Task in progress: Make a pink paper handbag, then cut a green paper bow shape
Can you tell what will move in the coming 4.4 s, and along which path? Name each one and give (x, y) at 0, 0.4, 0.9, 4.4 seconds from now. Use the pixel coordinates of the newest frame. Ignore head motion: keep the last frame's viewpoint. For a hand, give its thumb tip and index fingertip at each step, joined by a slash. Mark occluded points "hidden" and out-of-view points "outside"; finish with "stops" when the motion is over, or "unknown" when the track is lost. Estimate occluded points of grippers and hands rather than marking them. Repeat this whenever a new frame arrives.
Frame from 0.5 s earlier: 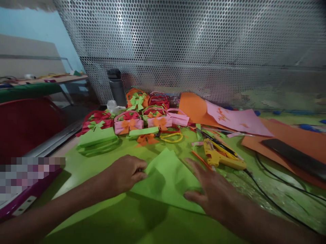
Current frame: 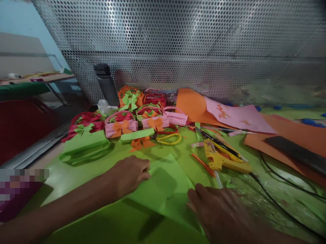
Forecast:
green paper sheet: (164, 190) (163, 189) (171, 191) (156, 186)
left hand: (148, 174)/(141, 178) (148, 170)/(140, 177) (147, 171)/(139, 177) (130, 174)/(126, 174)
right hand: (201, 204)/(195, 210) (209, 209)/(193, 208) (198, 185)/(190, 181) (193, 174)/(187, 160)

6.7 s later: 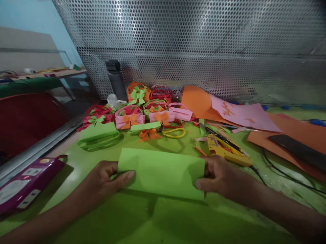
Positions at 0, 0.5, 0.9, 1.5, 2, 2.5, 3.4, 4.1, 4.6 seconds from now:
green paper sheet: (161, 174) (161, 173) (159, 172) (155, 175) (154, 175) (155, 173) (151, 170) (154, 167) (160, 163)
right hand: (199, 186)/(193, 183) (194, 172)/(190, 146) (194, 175)/(184, 155) (190, 167)/(188, 163) (191, 166)/(191, 163) (191, 165)/(189, 164) (189, 182)/(190, 181) (185, 202)/(179, 191) (185, 171)/(184, 162)

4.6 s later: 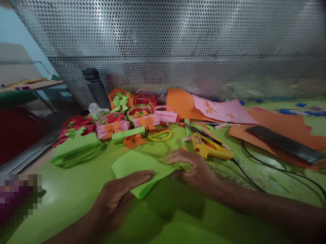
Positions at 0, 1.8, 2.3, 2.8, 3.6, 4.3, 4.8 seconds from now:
green paper sheet: (143, 171) (133, 180) (136, 181) (137, 184) (134, 180) stops
right hand: (170, 175)/(167, 166) (183, 169)/(180, 171) (166, 167)/(174, 190) (171, 170)/(176, 185) (164, 199)/(160, 203) outside/(157, 215) outside/(151, 212)

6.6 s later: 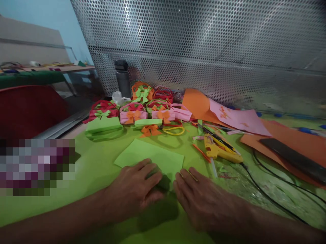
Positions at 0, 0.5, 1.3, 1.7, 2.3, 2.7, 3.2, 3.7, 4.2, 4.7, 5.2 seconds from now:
green paper sheet: (151, 162) (151, 160) (152, 155) (152, 154) (150, 155) (150, 155) (150, 155) (152, 153) (152, 156) stops
right hand: (184, 200)/(176, 189) (178, 186)/(170, 179) (186, 166)/(178, 151) (184, 162)/(178, 158) (184, 169)/(175, 162) (182, 171)/(176, 162) (185, 168)/(178, 162) (194, 166)/(186, 162) (168, 179)/(164, 169) unknown

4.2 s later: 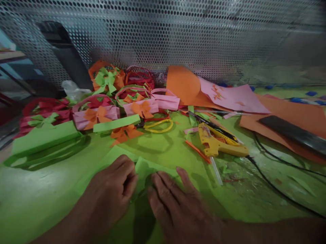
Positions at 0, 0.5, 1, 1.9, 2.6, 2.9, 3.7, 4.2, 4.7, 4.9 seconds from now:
green paper sheet: (128, 178) (129, 177) (127, 175) (126, 173) (127, 174) (129, 173) (129, 171) (127, 172) stops
left hand: (130, 176)/(129, 185) (131, 177)/(130, 185) (132, 174)/(130, 186) (131, 179)/(150, 171) (144, 185)/(150, 171) (144, 183)/(150, 171) (144, 181)/(150, 170) (144, 181)/(151, 170) (140, 178)/(138, 171) (140, 186)/(125, 199)

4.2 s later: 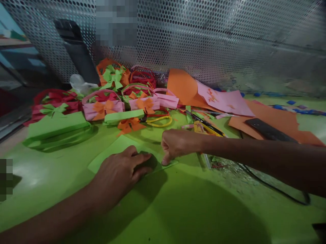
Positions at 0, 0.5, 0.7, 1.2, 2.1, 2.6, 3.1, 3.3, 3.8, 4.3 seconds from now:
left hand: (146, 166)/(151, 158) (144, 161)/(141, 157) (144, 166)/(131, 176) (142, 167)/(122, 176) (138, 163)/(141, 157) (136, 165)/(152, 163) (147, 171)/(152, 162) stops
right hand: (162, 165)/(172, 157) (169, 166)/(174, 159) (170, 170)/(164, 160) (178, 174)/(185, 171) (174, 165)/(179, 174) (174, 165)/(180, 173) (176, 164)/(180, 172) (181, 166)/(183, 169) (169, 164)/(177, 161) (179, 175)/(186, 164)

